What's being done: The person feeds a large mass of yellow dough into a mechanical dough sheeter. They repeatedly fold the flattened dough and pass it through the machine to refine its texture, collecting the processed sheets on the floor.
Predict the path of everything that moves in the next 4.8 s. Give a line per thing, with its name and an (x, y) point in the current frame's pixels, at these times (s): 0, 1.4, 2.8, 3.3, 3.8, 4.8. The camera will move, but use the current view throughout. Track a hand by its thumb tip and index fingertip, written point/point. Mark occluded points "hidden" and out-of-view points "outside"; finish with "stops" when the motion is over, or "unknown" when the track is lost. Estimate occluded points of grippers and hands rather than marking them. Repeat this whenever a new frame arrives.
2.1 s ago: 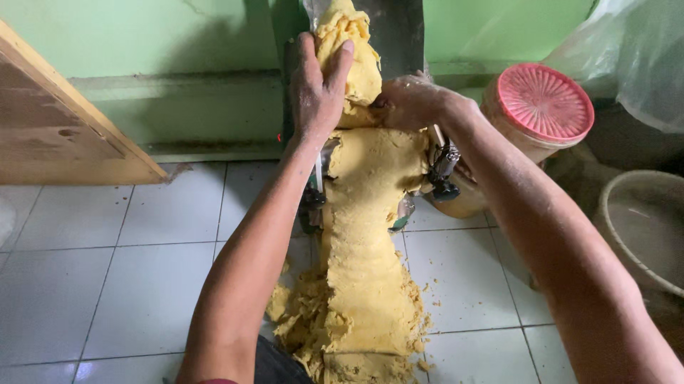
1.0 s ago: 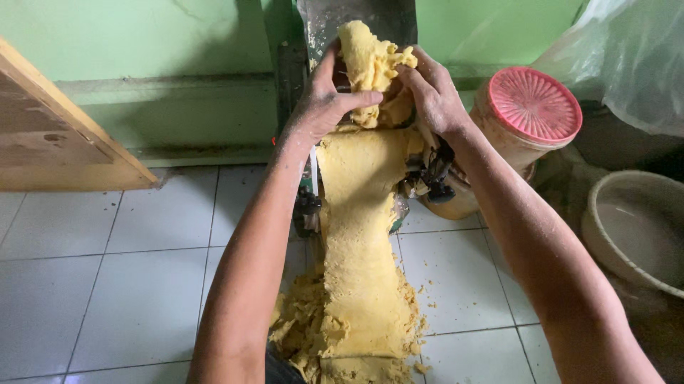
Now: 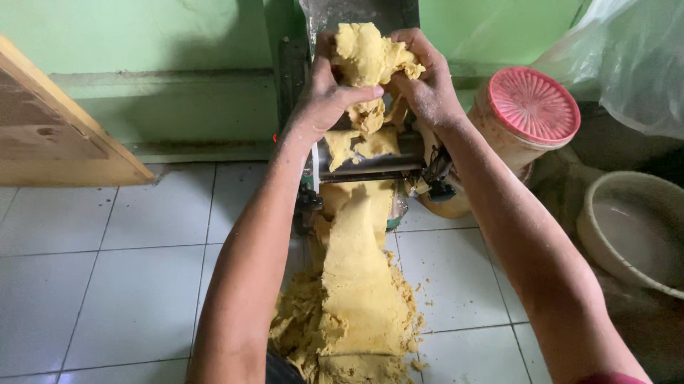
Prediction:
large mass of yellow dough: (369, 85) (364, 95) (346, 203) (348, 205) (345, 226) (371, 150)
left hand: (377, 91)/(353, 40) (361, 112)/(352, 61) (297, 175)/(296, 164) (340, 202)/(301, 198) (323, 227)/(318, 231) (342, 108)/(349, 107)
right hand: (397, 80)/(390, 44) (376, 115)/(373, 74) (426, 152)/(417, 143) (355, 202)/(381, 187) (355, 235)/(355, 216) (394, 123)/(389, 117)

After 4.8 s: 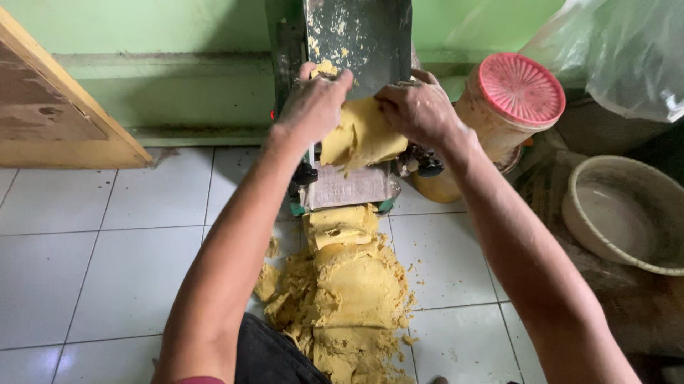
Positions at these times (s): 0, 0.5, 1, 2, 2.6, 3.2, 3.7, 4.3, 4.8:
large mass of yellow dough: (361, 133) (346, 142) (336, 143) (341, 270) (342, 195) (347, 252) (345, 264) (344, 278) (344, 272)
left hand: (333, 92)/(341, 92) (332, 70)/(315, 54) (281, 129)/(280, 116) (344, 296)/(337, 258) (323, 215)/(300, 205) (319, 268)/(306, 265) (341, 287)/(335, 286) (350, 325)/(347, 310) (320, 285)/(337, 268)
right hand: (382, 106)/(377, 100) (374, 97)/(366, 93) (389, 115)/(383, 104) (353, 266)/(349, 267) (354, 203)/(364, 202) (364, 271)/(367, 266) (362, 290)/(380, 256) (361, 317)/(354, 302) (358, 289)/(351, 278)

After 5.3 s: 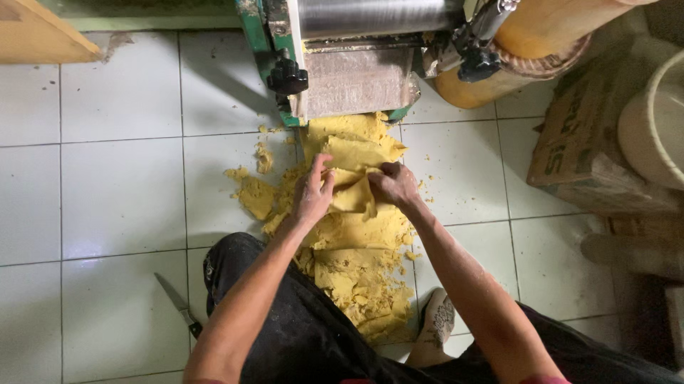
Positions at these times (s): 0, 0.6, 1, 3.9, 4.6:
large mass of yellow dough: (355, 183) (353, 176) (363, 185) (351, 144) (350, 136)
left hand: (332, 172)/(332, 162) (348, 183)/(340, 165) (373, 185)/(369, 173) outside (334, 155)/(333, 143)
right hand: (371, 176)/(371, 175) (372, 187)/(371, 176) (384, 195)/(389, 185) (357, 182)/(363, 154) (358, 151)/(358, 145)

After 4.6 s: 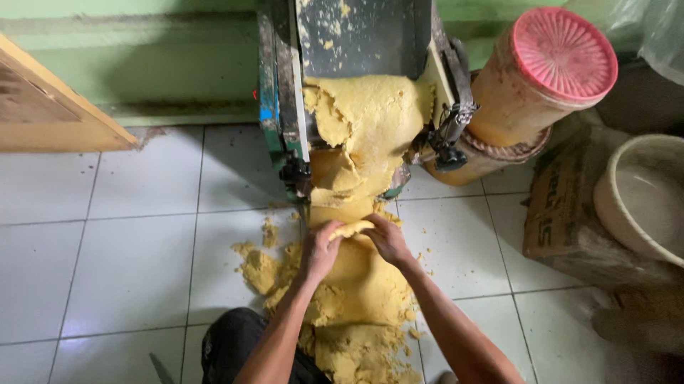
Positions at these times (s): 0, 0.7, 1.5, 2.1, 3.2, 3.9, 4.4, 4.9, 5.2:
large mass of yellow dough: (355, 219) (382, 219) (377, 205) (374, 200) (383, 192) (357, 251) (352, 272) (374, 231) (388, 188)
left hand: (341, 237)/(340, 226) (353, 175)/(373, 157) (370, 96)/(362, 80) (380, 116)/(368, 79) (381, 112)/(368, 77) unknown
right hand: (363, 232)/(362, 226) (398, 203)/(399, 185) (397, 83)/(391, 71) (385, 86)/(393, 84) (415, 248)/(425, 236) (391, 264)/(398, 249) (361, 286)/(371, 275) (393, 234)/(395, 214) (414, 102)/(404, 73)

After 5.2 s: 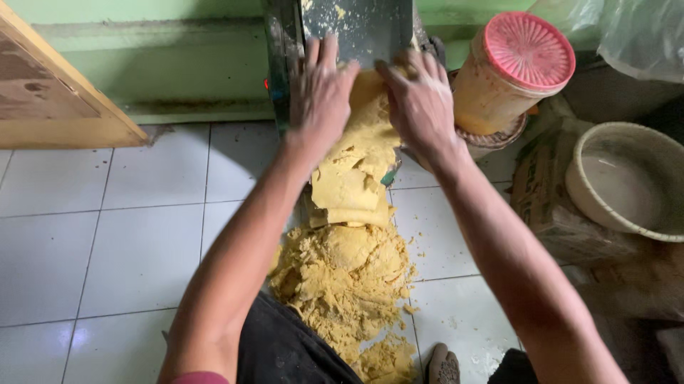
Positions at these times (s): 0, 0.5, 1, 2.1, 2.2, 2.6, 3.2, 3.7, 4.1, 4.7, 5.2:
large mass of yellow dough: (359, 144) (358, 134) (361, 129) (359, 122) (357, 122) (354, 141) (354, 141) (354, 141) (354, 141) (354, 141) (324, 254)
left hand: (335, 78)/(349, 68) (353, 65)/(342, 67) (350, 59)/(343, 64) (350, 60)/(344, 64) (348, 58)/(344, 60) (342, 46)/(343, 45) (338, 42)/(341, 42) (339, 35)/(340, 36) (335, 39)/(338, 38) (259, 192)/(251, 182) (318, 310)/(311, 279)
right hand: (386, 89)/(377, 64) (373, 65)/(374, 68) (367, 71)/(376, 69) (366, 58)/(376, 65) (366, 53)/(373, 59) (385, 30)/(379, 39) (408, 23)/(400, 29) (331, 165)/(333, 154) (311, 184)/(313, 184) (395, 284)/(396, 281) (320, 311)/(321, 267)

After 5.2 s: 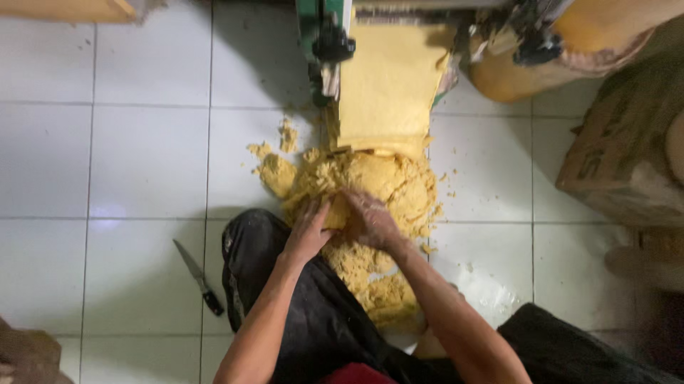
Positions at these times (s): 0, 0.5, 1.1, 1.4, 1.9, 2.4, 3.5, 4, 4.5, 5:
large mass of yellow dough: (358, 197) (398, 102) (425, 73) (400, 119) (395, 148) (483, 39) (403, 85) stops
small lump of yellow dough: (277, 174) (277, 174) (277, 174) (277, 174) (277, 174) (277, 174) (277, 174) (277, 174) (352, 190) outside
left hand: (335, 231)/(330, 198) (371, 108)/(347, 86) (373, 105)/(369, 106) (381, 159)/(385, 142) (386, 173)/(382, 157) outside (348, 71)/(339, 50) (303, 180)/(266, 150) (351, 182)/(331, 150) outside
right hand: (338, 235)/(342, 189) (372, 227)/(370, 213) (445, 137)/(448, 112) (398, 170)/(398, 122) (405, 194)/(407, 159) outside (452, 123)/(462, 111) (346, 267)/(347, 214) (369, 232)/(376, 196) (398, 202)/(400, 174)

